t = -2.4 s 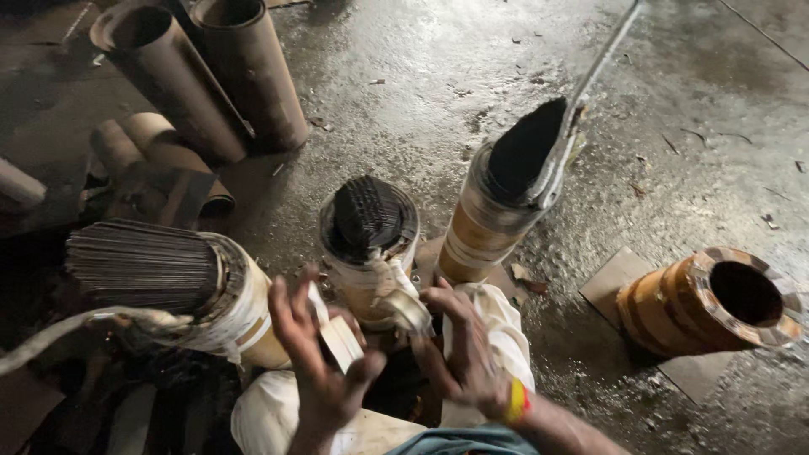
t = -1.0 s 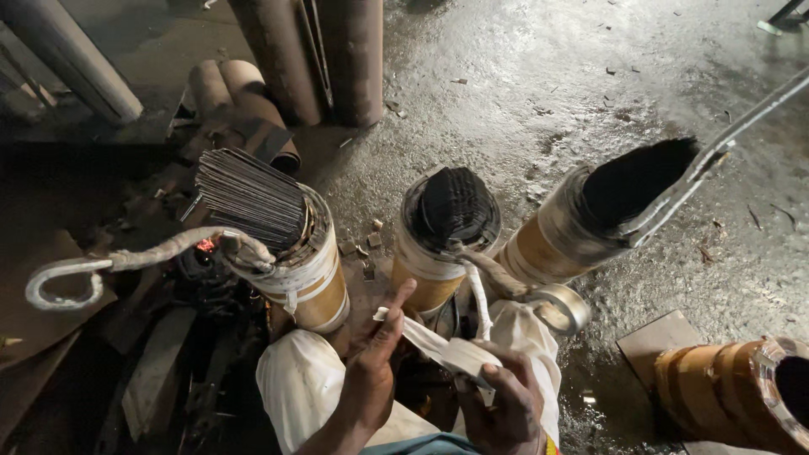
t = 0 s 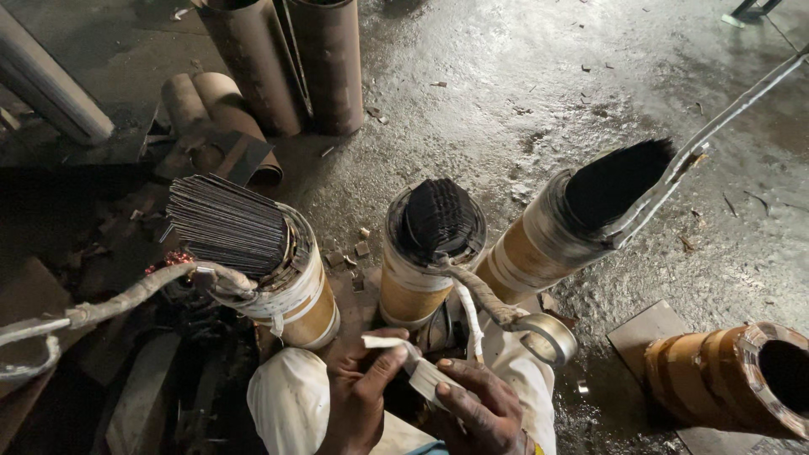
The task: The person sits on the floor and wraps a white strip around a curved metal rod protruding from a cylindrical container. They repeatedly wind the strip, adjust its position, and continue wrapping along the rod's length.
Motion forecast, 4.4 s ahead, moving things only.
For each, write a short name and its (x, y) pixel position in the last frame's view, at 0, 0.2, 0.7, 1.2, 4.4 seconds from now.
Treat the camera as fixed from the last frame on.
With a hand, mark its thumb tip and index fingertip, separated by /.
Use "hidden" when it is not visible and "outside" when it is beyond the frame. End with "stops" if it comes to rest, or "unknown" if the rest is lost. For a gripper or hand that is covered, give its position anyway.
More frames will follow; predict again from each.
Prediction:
white cloth tape roll: (434, 383) (424, 387) (452, 393) hidden (476, 383)
left hand: (398, 349)/(403, 341) (389, 339)/(395, 335) (381, 330)/(376, 321) outside (455, 272)/(438, 271)
right hand: (430, 403)/(442, 385) (420, 412)/(437, 395) (438, 408)/(450, 376) (600, 420)/(590, 372) (469, 381)/(484, 344)

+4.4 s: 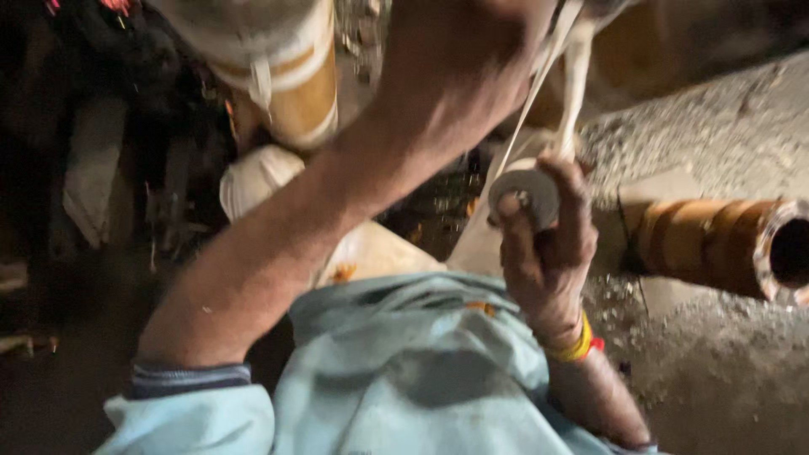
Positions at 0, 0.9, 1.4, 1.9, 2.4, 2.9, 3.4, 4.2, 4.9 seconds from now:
white cloth tape roll: (523, 198) (499, 186) (497, 190) (504, 197) (514, 195) (532, 197) (627, 150) (656, 93) (492, 221)
curved metal rod with looped end: hidden outside (308, 38) (303, 21) (327, 21) (316, 24) (372, 39) (362, 9) outside
left hand: (546, 21)/(520, 14) (491, 39)/(490, 16) (469, 62)/(466, 38) (446, 12)/outside (475, 9)/outside outside outside outside outside
right hand: (510, 196)/(546, 151) (483, 205)/(504, 153) (480, 209)/(501, 150) (483, 213)/(509, 157) (491, 210)/(501, 156) (517, 204)/(506, 163) (600, 159)/(585, 117) (626, 94)/(620, 55) (481, 226)/(488, 173)

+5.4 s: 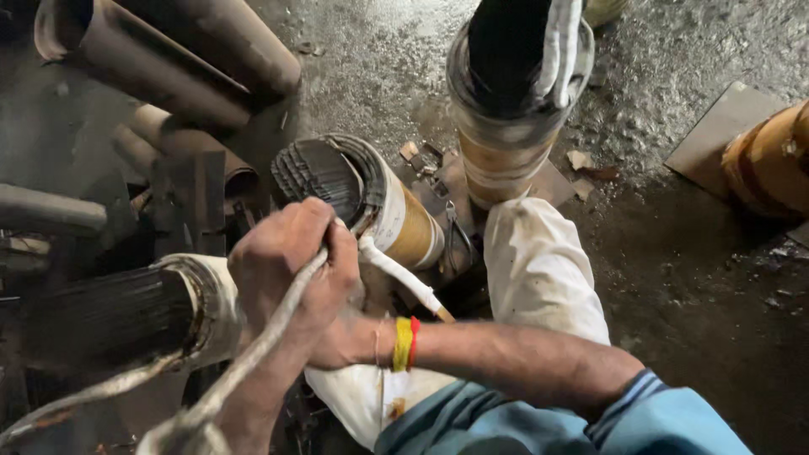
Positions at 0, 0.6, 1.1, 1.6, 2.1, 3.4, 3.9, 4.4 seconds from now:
white cloth tape roll: hidden hidden (224, 248) (211, 237) (239, 178) (495, 258) (449, 297) (389, 283)
curved metal rod with looped end: (263, 344) (297, 269) (334, 220) (341, 306) (323, 344) (353, 370) (340, 373) (329, 365)
left hand: (341, 223)/(328, 228) (324, 272)/(320, 218) (201, 232)/(206, 213) (201, 220)/(191, 198) (274, 189)/(207, 112) (358, 284)/(351, 234) (348, 306)/(337, 219) (396, 281)/(403, 267)
right hand: (276, 345)/(270, 314) (272, 289)/(265, 246) (281, 309)/(259, 236) (353, 374)/(319, 357) (324, 225)/(257, 76) (488, 273)/(478, 233) (462, 321)/(434, 277) (392, 307)/(378, 277)

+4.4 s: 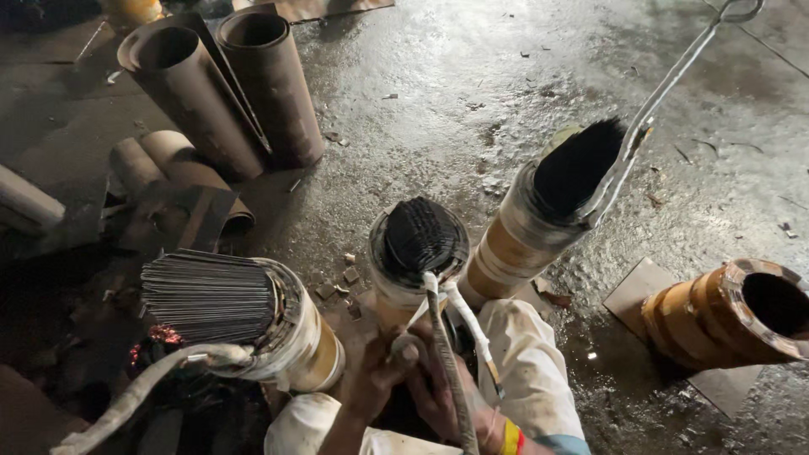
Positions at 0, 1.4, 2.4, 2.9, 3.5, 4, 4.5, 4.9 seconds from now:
white cloth tape roll: (407, 349) (547, 306) (351, 341) (458, 269) (452, 350) (362, 298) (492, 350) (432, 343)
left hand: (410, 350)/(413, 339) (418, 305)/(394, 294) (377, 335)/(363, 341) (501, 310)/(446, 268) (444, 346)/(454, 331) (401, 316)/(367, 296) (425, 336)/(410, 298) (434, 346)/(427, 341)
right hand: (412, 370)/(409, 337) (528, 322)/(527, 282) (427, 397)/(403, 343) (456, 309)/(453, 194) (446, 371)/(435, 331) (470, 316)/(461, 233) (480, 359)/(484, 317) (464, 376)/(449, 333)

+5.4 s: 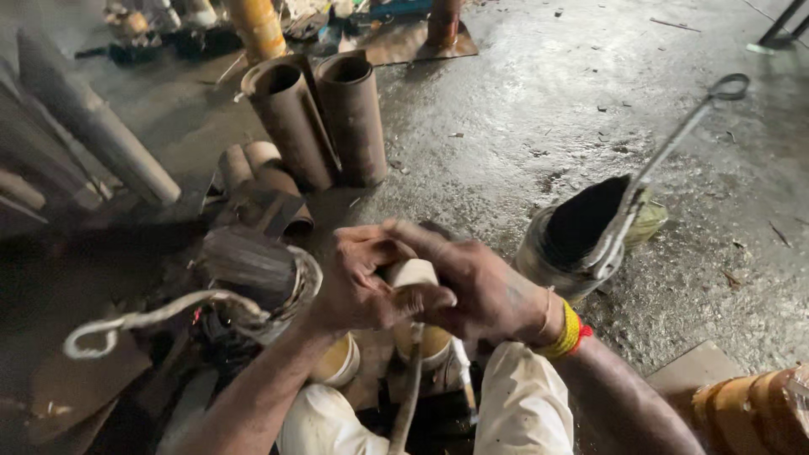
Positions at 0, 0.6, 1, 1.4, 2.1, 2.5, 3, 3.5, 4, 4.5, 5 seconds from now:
white cloth tape roll: (412, 277) (410, 390) (373, 298) (507, 350) (338, 363) (489, 340) (427, 401) (440, 348) (433, 422) (308, 405) (508, 435)
left hand: (444, 297)/(417, 275) (418, 390)/(423, 387) (396, 322)/(376, 304) (420, 331)/(419, 305) (360, 375)/(337, 361) (403, 359)/(396, 324) (425, 412)/(418, 397) (464, 388)/(435, 341) (453, 443)/(447, 392) (346, 425)/(316, 389) (434, 416)/(421, 354)
right hand: (415, 314)/(402, 228) (412, 430)/(416, 381) (441, 346)/(446, 258) (498, 368)/(510, 317) (463, 375)/(468, 302) (479, 366)/(474, 348) (446, 451)/(447, 384) (441, 382)/(432, 285) (450, 454)/(451, 421) (459, 410)/(436, 347) (489, 442)/(482, 408)

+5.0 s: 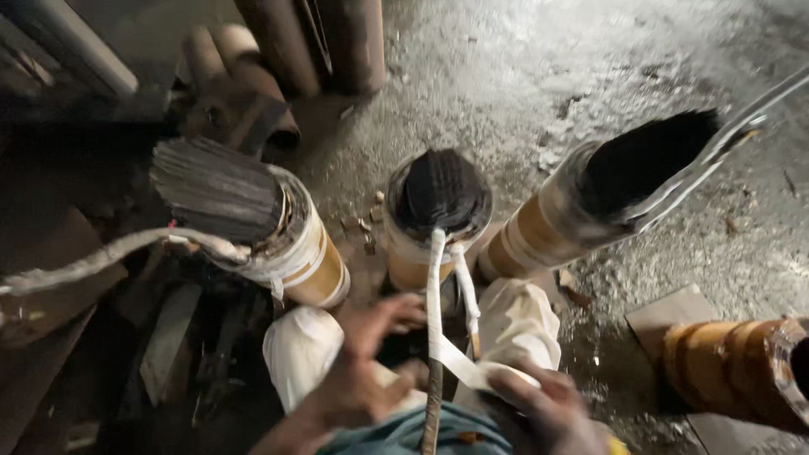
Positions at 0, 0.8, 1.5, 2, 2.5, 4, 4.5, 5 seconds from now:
white cloth tape roll: (511, 383) (359, 412) (412, 391) (371, 387) (504, 411) (423, 415) (288, 430) (530, 452)
left hand: (438, 367)/(427, 300) (402, 442)/(354, 387) (440, 411)/(427, 355) (389, 420)/(352, 374) (455, 408)/(436, 332) (444, 454)/(402, 368) outside/(320, 398) (433, 416)/(430, 356)
right hand: (489, 386)/(486, 355) (428, 426)/(424, 322) (414, 400)/(412, 350) (449, 416)/(452, 333) (487, 423)/(483, 389) (418, 428)/(407, 386) (457, 424)/(469, 348) (516, 442)/(511, 408)

